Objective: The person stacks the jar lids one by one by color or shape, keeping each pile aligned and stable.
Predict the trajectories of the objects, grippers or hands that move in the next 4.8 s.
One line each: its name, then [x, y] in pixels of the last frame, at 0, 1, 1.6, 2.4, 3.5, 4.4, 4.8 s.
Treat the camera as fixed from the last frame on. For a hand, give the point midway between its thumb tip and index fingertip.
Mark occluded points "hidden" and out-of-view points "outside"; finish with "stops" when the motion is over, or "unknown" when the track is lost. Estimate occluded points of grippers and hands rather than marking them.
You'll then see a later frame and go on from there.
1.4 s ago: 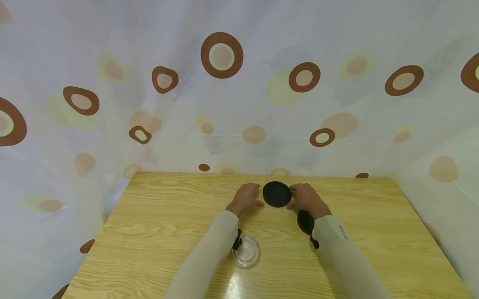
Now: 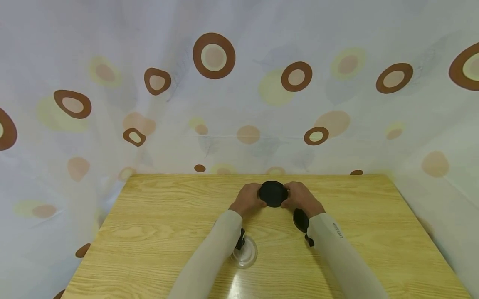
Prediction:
black round jar lid: [272, 194] [273, 196] [273, 201] [275, 211] [277, 230] [278, 246] [280, 251]
left hand: [269, 196] [269, 195] [268, 200] [269, 210] [270, 229] [273, 244] [274, 250]
right hand: [285, 194] [287, 196] [287, 201] [290, 211] [291, 230] [293, 248] [295, 252]

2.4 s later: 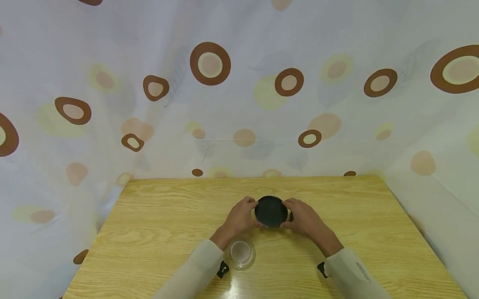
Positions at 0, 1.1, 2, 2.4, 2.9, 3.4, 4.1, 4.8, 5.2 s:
black round jar lid: [271, 212] [273, 230] [275, 246] [277, 251] stops
left hand: [266, 211] [267, 229] [270, 245] [271, 250] [272, 253] [276, 242] [287, 229] [291, 218] [294, 217]
right hand: [286, 212] [287, 230] [290, 248] [291, 251] [292, 253] [301, 246] [311, 230] [317, 223] [319, 221]

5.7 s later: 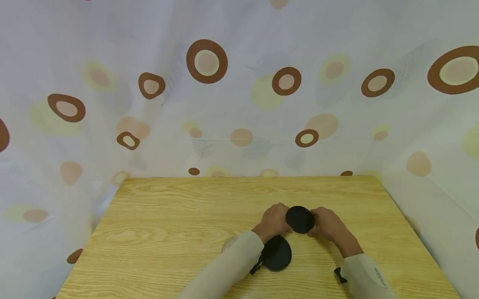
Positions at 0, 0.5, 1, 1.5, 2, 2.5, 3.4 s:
smaller black round jar lid: [300, 219] [299, 219] [295, 219] [290, 221] [284, 224] [279, 230] [274, 244]
left hand: [294, 223] [294, 222] [290, 217] [286, 219] [279, 223] [274, 228] [270, 241]
right hand: [311, 225] [309, 224] [305, 222] [302, 222] [296, 225] [292, 230] [287, 244]

